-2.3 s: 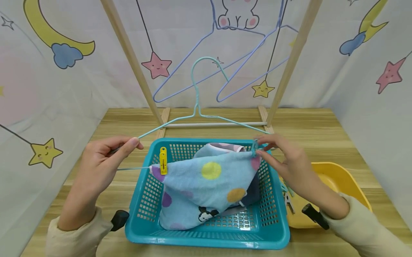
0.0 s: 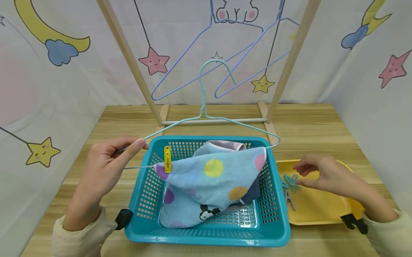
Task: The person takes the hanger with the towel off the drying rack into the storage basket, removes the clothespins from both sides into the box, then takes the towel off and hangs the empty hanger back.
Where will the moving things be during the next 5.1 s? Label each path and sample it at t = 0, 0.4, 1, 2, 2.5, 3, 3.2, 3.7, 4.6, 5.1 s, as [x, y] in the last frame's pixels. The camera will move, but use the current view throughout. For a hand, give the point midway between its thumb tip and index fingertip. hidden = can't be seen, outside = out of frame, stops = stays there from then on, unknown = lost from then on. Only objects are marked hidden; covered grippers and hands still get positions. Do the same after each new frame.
yellow clothespin: [168, 159] [167, 160] [167, 160] [169, 160] [172, 159] [173, 160] [175, 162] [181, 155] [261, 142] [292, 151]
right hand: [290, 176] [281, 169] [253, 162] [188, 152] [170, 152] [169, 153] [170, 154] [179, 147] [257, 136] [287, 146]

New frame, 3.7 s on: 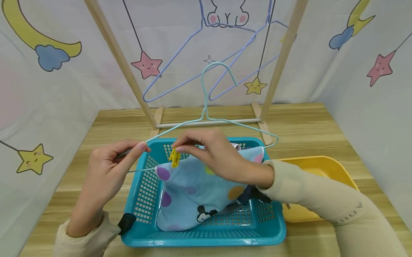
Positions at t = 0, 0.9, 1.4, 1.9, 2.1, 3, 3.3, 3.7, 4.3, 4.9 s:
mint green wire hanger: [205, 119] [203, 119] [201, 119] [199, 119] [199, 119] [198, 119] [199, 118] [199, 118] [195, 113] [192, 111]
light blue polka-dot towel: [203, 191] [205, 187] [205, 186] [205, 186] [205, 186] [205, 187] [205, 187] [204, 187] [200, 180] [195, 166]
yellow clothespin: [174, 158] [252, 142] [283, 150] [280, 172] [280, 172] hidden hidden hidden hidden hidden
left hand: [144, 146] [142, 146] [140, 147] [139, 147] [138, 148] [138, 148] [138, 148] [139, 148] [136, 144] [134, 142]
right hand: [173, 149] [250, 137] [280, 146] [286, 153] [281, 150] [221, 156] [214, 159] [214, 159] [213, 148] [210, 132]

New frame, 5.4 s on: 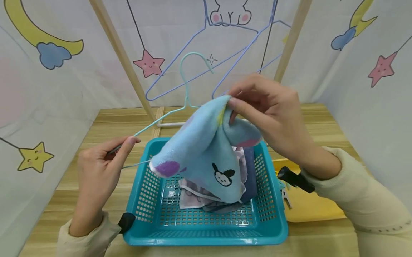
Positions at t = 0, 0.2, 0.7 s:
right hand: [227, 103] [235, 90] unknown

